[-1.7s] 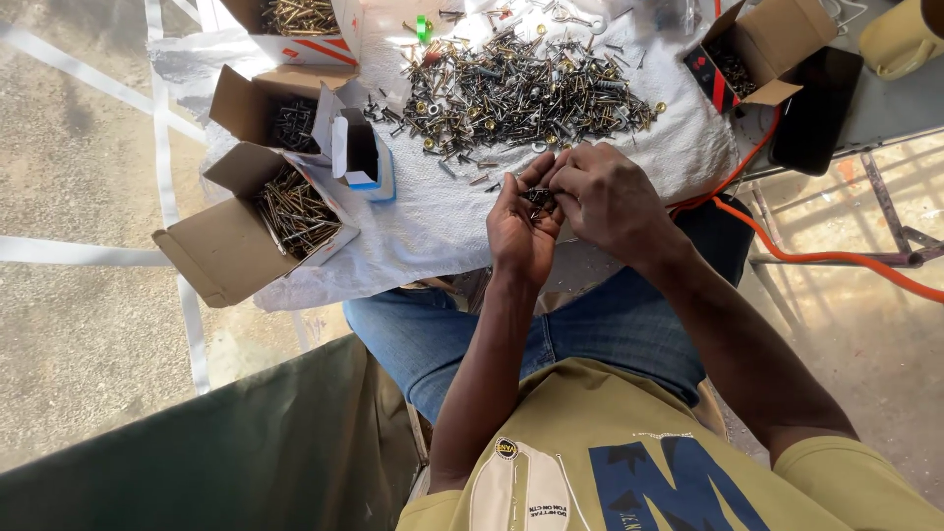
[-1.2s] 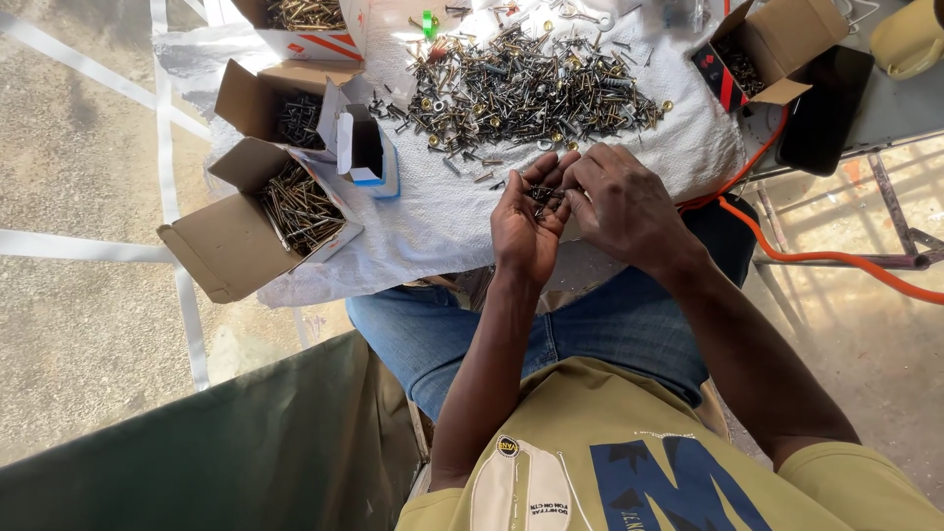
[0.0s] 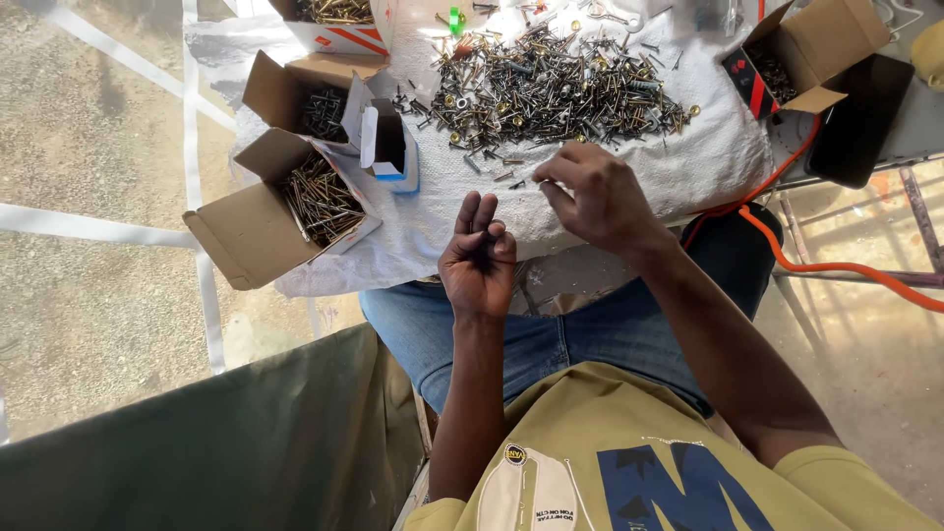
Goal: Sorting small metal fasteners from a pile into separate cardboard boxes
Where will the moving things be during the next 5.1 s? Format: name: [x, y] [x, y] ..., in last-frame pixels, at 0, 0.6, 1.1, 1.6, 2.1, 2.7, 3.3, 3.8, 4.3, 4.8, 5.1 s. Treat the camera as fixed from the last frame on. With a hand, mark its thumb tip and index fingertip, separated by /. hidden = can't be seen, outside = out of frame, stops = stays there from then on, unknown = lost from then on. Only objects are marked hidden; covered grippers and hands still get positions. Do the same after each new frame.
handful of small black screws: [484, 257] [477, 265] [485, 269] [483, 260] [505, 223] stops
left hand: [481, 237]/[475, 195] [467, 244]/[473, 202] [475, 251]/[485, 203] [476, 234]/[482, 193] [479, 198]/[507, 192] [484, 186]/[508, 191] stops
right hand: [542, 182]/[537, 178] [538, 154]/[537, 146] [509, 154]/[514, 148] [504, 150]/[513, 147] [528, 152]/[531, 150] [599, 115]/[612, 89] [501, 134]/[495, 87] [629, 96]/[619, 76] [623, 106]/[621, 91] [554, 118]/[548, 78] [591, 122]/[586, 108]

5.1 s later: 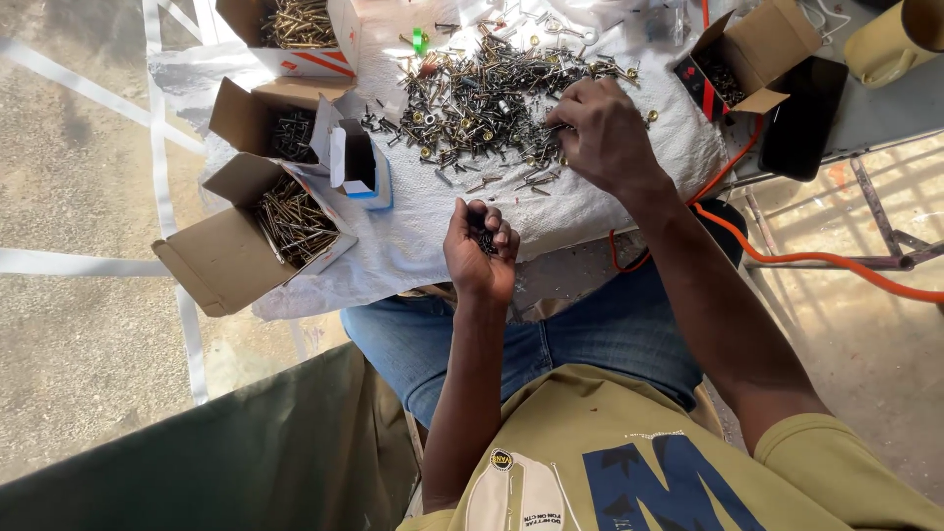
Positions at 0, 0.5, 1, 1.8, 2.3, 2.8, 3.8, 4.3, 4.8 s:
handful of small black screws: [481, 235] [459, 229] [310, 138] [312, 113] hidden hidden hidden hidden hidden
left hand: [461, 199]/[480, 211] [423, 193]/[456, 201] [251, 106]/[294, 105] [255, 76]/[310, 90] [296, 77]/[344, 90] [339, 84]/[354, 85] [422, 192]/[420, 196] [422, 179]/[421, 187] [363, 163]/[360, 158]
right hand: [557, 133]/[551, 120] [546, 138]/[564, 106] [546, 136]/[568, 111] stops

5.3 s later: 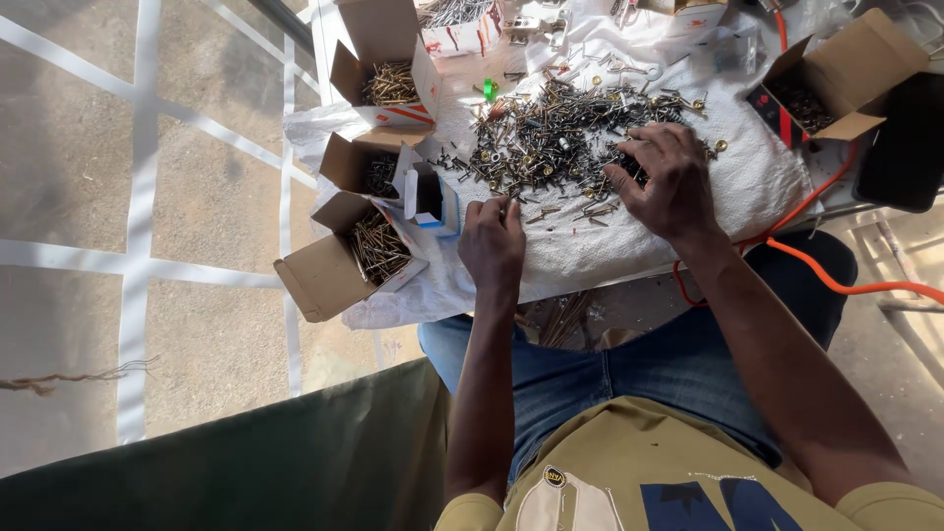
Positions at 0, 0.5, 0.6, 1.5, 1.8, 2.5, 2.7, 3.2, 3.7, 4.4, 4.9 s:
small green plastic piece: [488, 90] [488, 90] [488, 90] [488, 90] [488, 90] [488, 90] [488, 90] [488, 90] [509, 112] [509, 117] [508, 122]
left hand: [516, 206]/[506, 202] [507, 211]/[500, 216] [507, 211]/[501, 213] [570, 193]/[559, 182] [567, 175]/[568, 156] [536, 158]/[525, 145] [554, 168]/[545, 154] [512, 119]/[508, 101] [510, 123]/[519, 107] [538, 148]/[558, 139] [512, 129]/[509, 111]
right hand: [606, 167]/[621, 148] [528, 129]/[533, 120] [531, 133]/[532, 128] [565, 170]/[548, 184] [664, 140]/[668, 182] [662, 138]/[672, 133] [705, 109]/[705, 111] [711, 110]/[700, 126] [708, 114]/[696, 132] [724, 118]/[711, 137] [747, 102]/[718, 121]

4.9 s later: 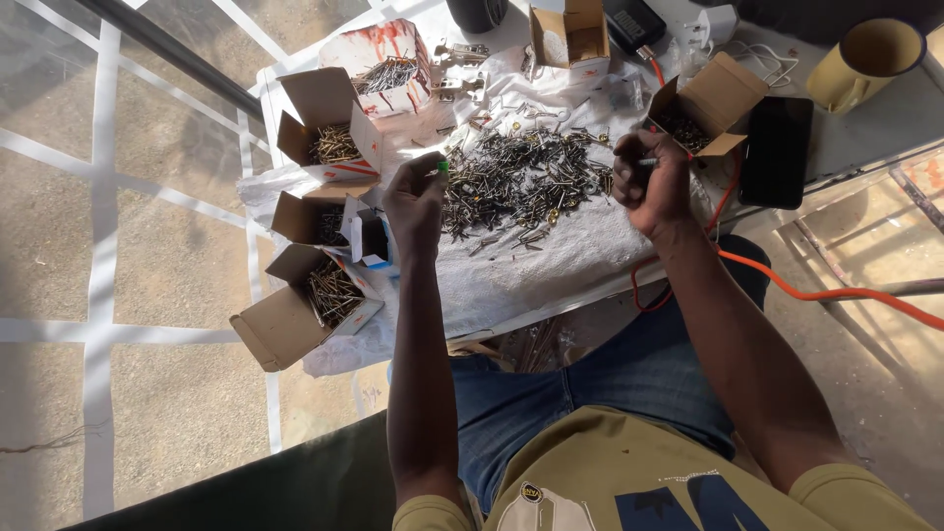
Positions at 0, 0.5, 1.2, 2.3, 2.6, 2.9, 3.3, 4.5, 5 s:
small green plastic piece: [443, 167] [571, 218] hidden hidden hidden hidden hidden hidden hidden
left hand: [446, 172]/[441, 157] [565, 215]/[553, 197] [519, 238]/[516, 237] [516, 238]/[515, 246] [515, 234]/[513, 241] [520, 245]/[518, 250] [515, 272]/[512, 270] stops
right hand: [637, 131]/[618, 148] [559, 185]/[554, 206] outside unknown

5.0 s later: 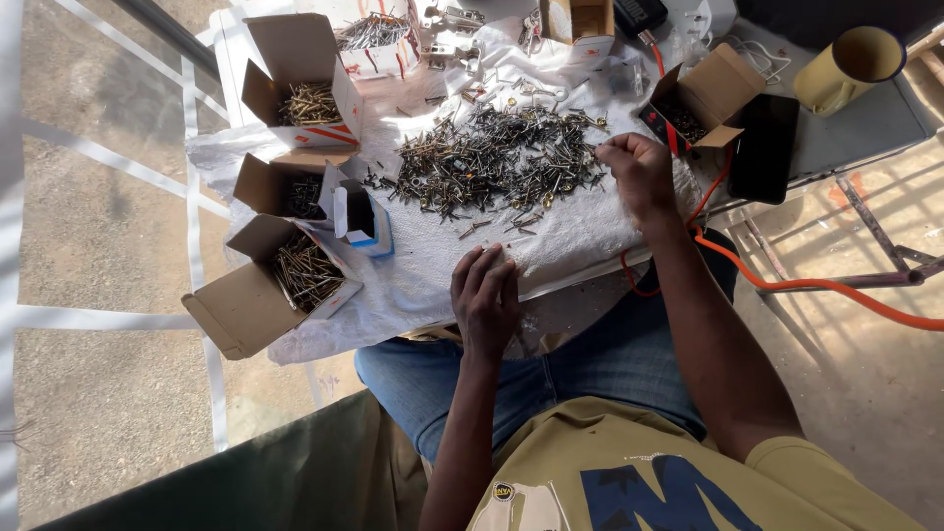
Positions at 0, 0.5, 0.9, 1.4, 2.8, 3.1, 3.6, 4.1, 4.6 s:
left hand: [515, 265]/[514, 261] [516, 263]/[515, 260] [517, 264]/[515, 261] [516, 264]/[514, 260] [509, 255]/[502, 248] [464, 225]/[453, 220] [471, 234]/[464, 233] [451, 225]/[451, 226] [473, 225]/[470, 210]
right hand: [606, 150]/[605, 153] [580, 171]/[585, 165] [592, 176]/[589, 166] [597, 159]/[595, 160] [620, 149]/[611, 153] [529, 219]/[543, 220] [562, 195]/[560, 203] [535, 218]/[539, 212] [578, 180]/[565, 181]

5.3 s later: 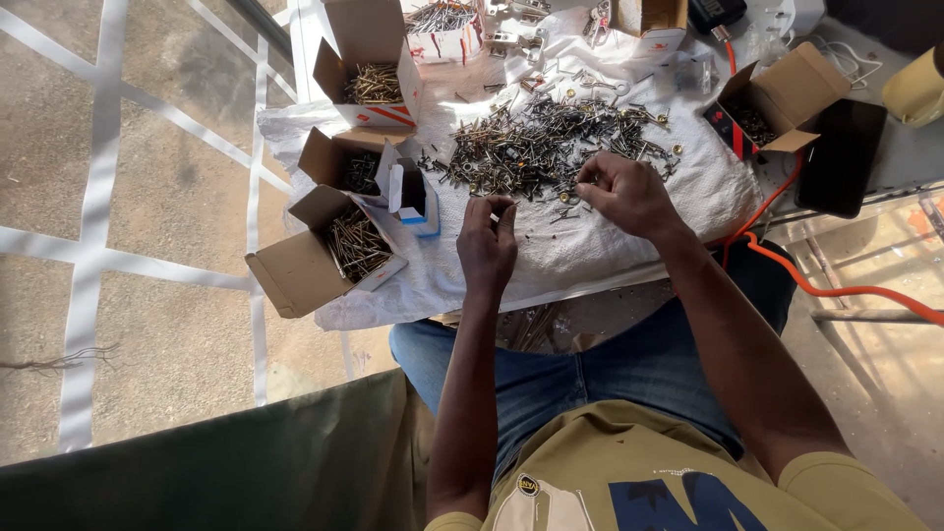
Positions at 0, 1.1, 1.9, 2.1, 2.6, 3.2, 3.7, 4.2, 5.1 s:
right hand: [582, 189]/[581, 181] outside/[688, 1] [626, 23]/[637, 28] [605, 138]/[609, 133] [580, 183]/[580, 174] [654, 138]/[645, 135] [606, 184]/[597, 169] [610, 182]/[612, 174] [634, 164]/[628, 170]

